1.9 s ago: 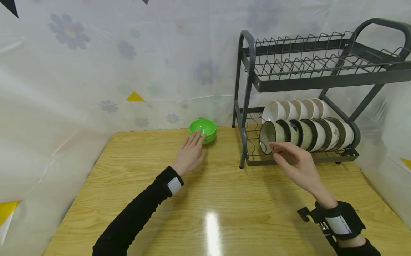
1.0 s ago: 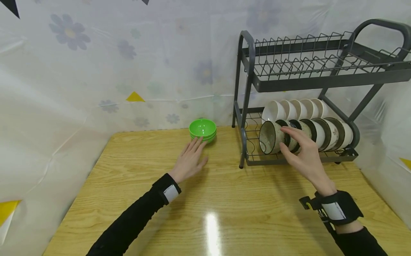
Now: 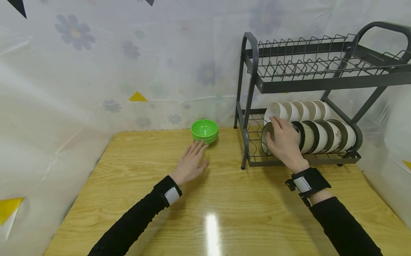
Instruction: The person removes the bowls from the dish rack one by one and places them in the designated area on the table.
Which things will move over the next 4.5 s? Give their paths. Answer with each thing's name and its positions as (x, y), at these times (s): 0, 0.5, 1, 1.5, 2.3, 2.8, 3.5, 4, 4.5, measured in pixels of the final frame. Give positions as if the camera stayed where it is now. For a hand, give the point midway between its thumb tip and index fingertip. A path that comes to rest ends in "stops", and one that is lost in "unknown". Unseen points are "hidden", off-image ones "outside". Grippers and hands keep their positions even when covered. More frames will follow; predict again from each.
beige ceramic bowl with dark rim: (268, 139) (267, 139) (267, 139) (265, 137) (264, 133) (269, 135) (271, 139) (270, 147) (257, 162)
right hand: (272, 125) (271, 125) (272, 128) (267, 128) (270, 124) (281, 122) (287, 124) (279, 134) (262, 147)

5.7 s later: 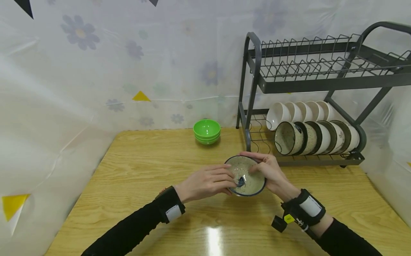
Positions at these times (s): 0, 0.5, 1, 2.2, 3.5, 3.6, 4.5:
beige ceramic bowl with dark rim: (245, 176) (242, 178) (231, 178) (183, 152) (177, 136) stops
left hand: (236, 191) (232, 194) (223, 193) (185, 166) (178, 144) (179, 144) (189, 151)
right hand: (246, 162) (243, 163) (244, 159) (242, 168) (242, 168) (244, 166) (282, 130)

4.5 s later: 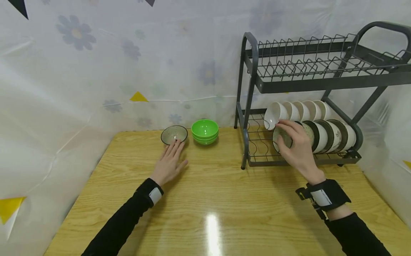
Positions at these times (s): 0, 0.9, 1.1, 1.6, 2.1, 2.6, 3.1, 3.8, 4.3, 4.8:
beige ceramic bowl with dark rim: (282, 138) (282, 138) (279, 138) (278, 138) (278, 138) (277, 135) (276, 132) (277, 133) (279, 136) (276, 146)
right hand: (280, 130) (281, 126) (281, 126) (282, 129) (282, 130) (281, 129) (281, 125) (293, 121) (294, 127) (280, 135)

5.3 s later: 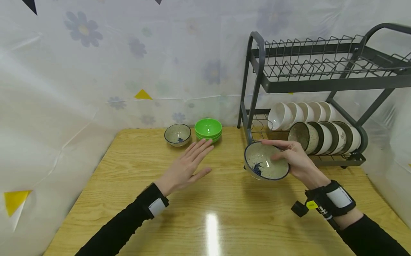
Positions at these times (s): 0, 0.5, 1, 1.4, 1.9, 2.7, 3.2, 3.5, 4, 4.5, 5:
beige ceramic bowl with dark rim: (266, 161) (249, 174) (242, 179) (240, 179) (238, 179) (214, 161) (193, 143) (184, 134) (177, 128) stops
left hand: (214, 157) (236, 181) (239, 194) (237, 199) (231, 199) (209, 178) (192, 158) (186, 149) (181, 139) stops
right hand: (266, 149) (248, 161) (239, 167) (238, 169) (237, 168) (242, 154) (245, 157) (246, 158) stops

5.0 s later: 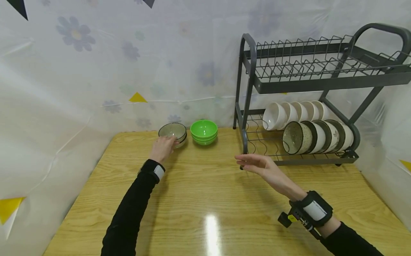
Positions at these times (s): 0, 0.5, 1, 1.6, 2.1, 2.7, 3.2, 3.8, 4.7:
left hand: (177, 144) (179, 144) (181, 141) (187, 151) (192, 157) (193, 160) stops
right hand: (242, 161) (245, 158) (254, 153) (279, 133) (289, 126) (292, 124) (294, 127) (294, 125) (305, 120)

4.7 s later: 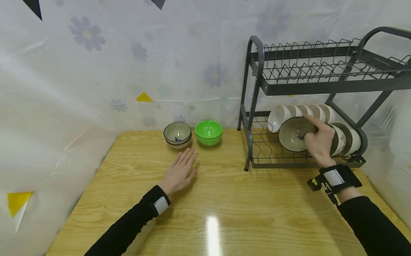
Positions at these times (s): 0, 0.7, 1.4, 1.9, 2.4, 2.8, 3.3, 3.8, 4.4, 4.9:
beige ceramic bowl with dark rim: (296, 134) (295, 134) (289, 142) (278, 150) (259, 159) (252, 165) (246, 175) (243, 181) (239, 180) (235, 179)
right hand: (312, 123) (310, 126) (296, 131) (280, 138) (261, 145) (251, 151) (243, 160) (238, 166) (236, 158) (243, 156)

